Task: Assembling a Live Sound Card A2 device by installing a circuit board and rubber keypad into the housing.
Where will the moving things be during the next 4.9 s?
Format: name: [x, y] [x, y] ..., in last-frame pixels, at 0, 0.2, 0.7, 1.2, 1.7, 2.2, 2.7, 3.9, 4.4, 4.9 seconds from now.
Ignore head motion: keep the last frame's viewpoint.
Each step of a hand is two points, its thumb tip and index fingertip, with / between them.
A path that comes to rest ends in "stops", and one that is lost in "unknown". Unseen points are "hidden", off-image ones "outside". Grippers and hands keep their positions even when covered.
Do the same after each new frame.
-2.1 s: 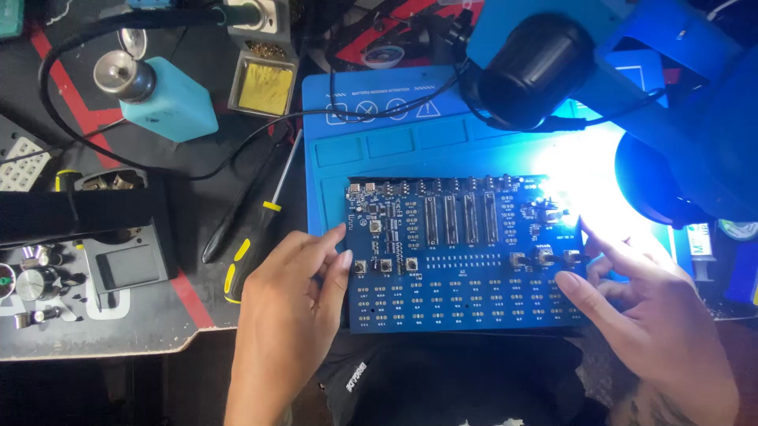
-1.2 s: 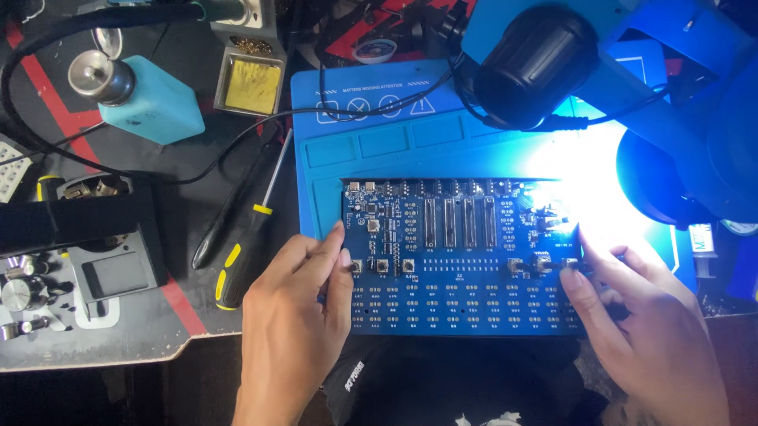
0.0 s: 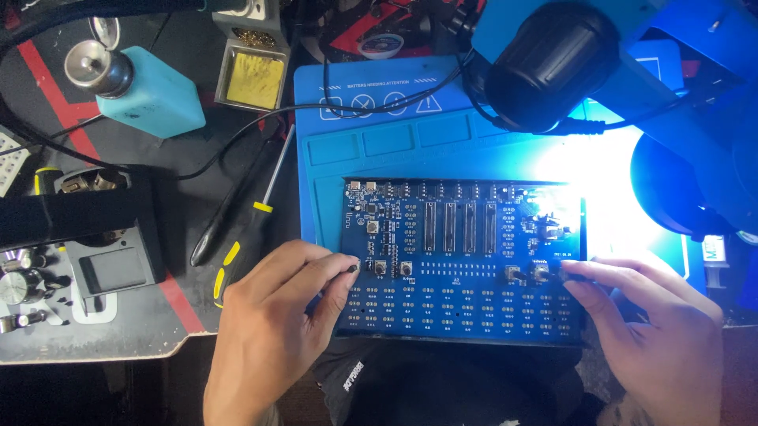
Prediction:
blue circuit board: [459, 260] [460, 258] [460, 257] [463, 259] [463, 257] [463, 259] [468, 246] [462, 219] [469, 207] [469, 207]
black device housing: [462, 262] [462, 262] [462, 262] [462, 262] [462, 262] [462, 262] [470, 249] [462, 223] [468, 211] [468, 211]
left hand: [350, 274]/[346, 258] [352, 271]/[346, 256] [350, 270]/[346, 257] [352, 269]/[346, 255] [355, 265]/[347, 252] [355, 267]/[347, 254] [391, 332]/[346, 232] [398, 311]/[401, 294] [386, 321]/[377, 295] [85, 384]/[37, 389]
right hand: [570, 291]/[572, 265] [573, 282]/[579, 257] [572, 285]/[579, 262] [580, 288]/[584, 266] [579, 281]/[588, 252] [577, 280]/[584, 261] [585, 329]/[616, 237] [593, 274]/[614, 212] [574, 292]/[608, 225] [230, 357]/[194, 340]

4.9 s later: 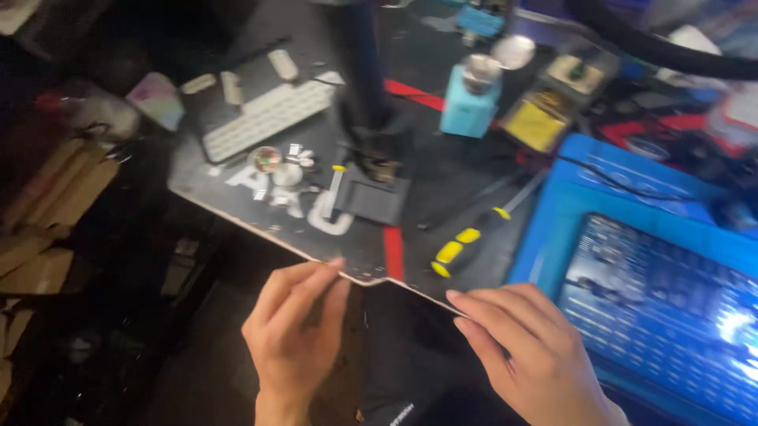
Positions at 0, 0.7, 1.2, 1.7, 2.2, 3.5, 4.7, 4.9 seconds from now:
large black and yellow screwdriver: [490, 221] [490, 221] [490, 221] [501, 225] [616, 330] [607, 237] outside outside
tiny black screw: hidden hidden [576, 344] [744, 352] [752, 356] [735, 295] hidden hidden
left hand: [348, 281]/[339, 265] [286, 226]/[279, 225] [567, 353]/[565, 357] [502, 252]/[501, 221] [605, 342]/[627, 309] outside/[642, 385] outside outside
right hand: [462, 322]/[459, 294] [394, 300]/[390, 279] [581, 353]/[599, 347] [743, 363]/outside [756, 352]/outside [745, 333]/outside [718, 369]/[737, 336] [709, 371]/[725, 338]

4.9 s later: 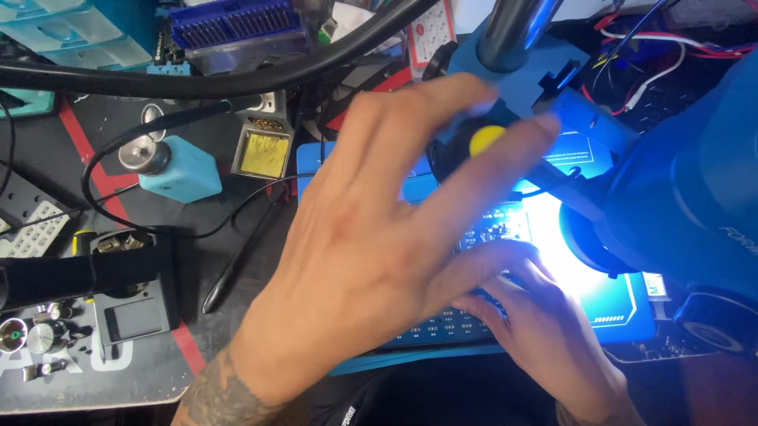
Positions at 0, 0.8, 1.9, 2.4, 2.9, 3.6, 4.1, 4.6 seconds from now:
large black and yellow screwdriver: [474, 154] hidden [492, 143] [492, 151] [528, 177] [494, 147] outside outside
left hand: [491, 233]/[532, 139] [494, 217]/[553, 145] [491, 217]/[522, 123] [503, 215]/[559, 127] [527, 224]/[540, 123] [526, 205]/[550, 129] outside outside
right hand: [462, 305]/[465, 268] [475, 303]/[467, 265] [458, 296]/[466, 259] [459, 299]/[463, 248] [456, 300]/[460, 258] [460, 299]/[464, 260] [365, 341]/[358, 317] [78, 395]/[61, 381]

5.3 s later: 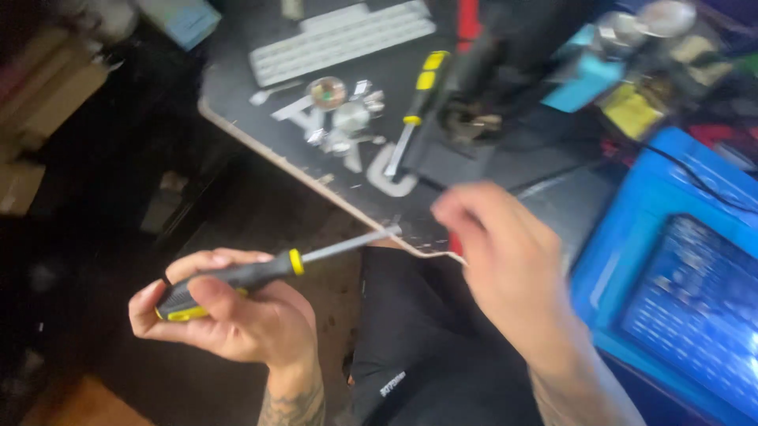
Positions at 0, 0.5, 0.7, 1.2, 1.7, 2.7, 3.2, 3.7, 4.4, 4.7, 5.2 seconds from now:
large black and yellow screwdriver: [275, 267] outside outside outside outside outside outside outside outside outside outside
left hand: [198, 284]/[171, 294] outside/[713, 338] outside outside outside outside outside outside outside outside outside
right hand: [455, 213]/[451, 204] outside outside outside outside outside outside outside outside outside outside

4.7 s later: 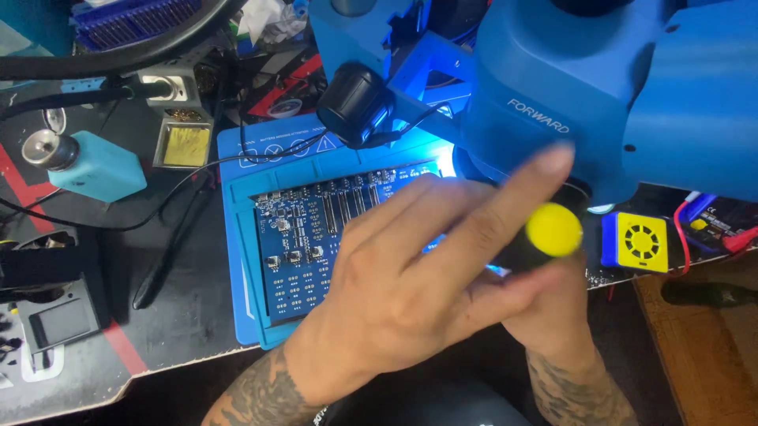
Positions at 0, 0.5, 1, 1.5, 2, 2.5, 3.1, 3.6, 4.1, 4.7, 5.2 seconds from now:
large black and yellow screwdriver: [533, 239] [557, 225] [144, 340] outside outside outside [222, 338] [234, 339] [230, 317] [328, 298] [301, 277]
tiny black screw: hidden hidden hidden hidden hidden [228, 340] [392, 297] [392, 282] hidden hidden hidden
left hand: [544, 271]/[550, 159] [550, 259]/[579, 167] [125, 375]/[72, 341] outside outside outside [103, 365]/[105, 336] [130, 373]/[85, 353] [299, 336]/[174, 277] [350, 299]/[301, 244] [361, 360]/[335, 263]
right hand: [466, 264]/[484, 216] [489, 256]/[500, 258] [324, 319]/[340, 269] [52, 395]/[33, 381] [16, 373]/[8, 370] [239, 343]/[234, 335] [397, 297]/[427, 273] [398, 285]/[415, 260] [378, 295]/[349, 265] [404, 336]/[388, 303] [401, 302]/[405, 259]

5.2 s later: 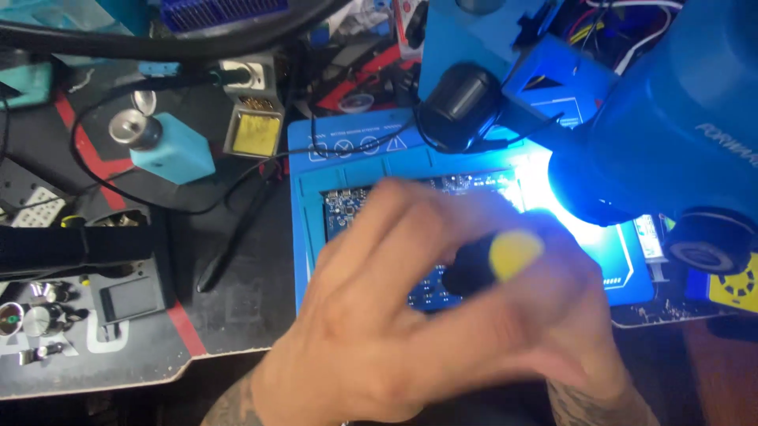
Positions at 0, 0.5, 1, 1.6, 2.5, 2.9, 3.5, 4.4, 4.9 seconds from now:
large black and yellow screwdriver: [486, 266] [487, 261] [488, 257] [479, 257] [341, 358] outside outside outside [252, 321]
tiny black screw: hidden hidden hidden hidden hidden hidden hidden [71, 356] [388, 275]
left hand: [555, 356]/[555, 255] [501, 306]/[548, 253] [510, 330]/[533, 264] [550, 360]/[586, 247] [359, 399]/[317, 357] outside outside outside [153, 361]/[128, 336]
right hand: [484, 293]/[490, 249] [505, 328]/[489, 276] [502, 308]/[491, 277] [455, 282]/[462, 221] [485, 271]/[477, 238] [259, 355]/[240, 329] [75, 362]/[40, 354] [124, 355]/[94, 342] [489, 265]/[492, 243]

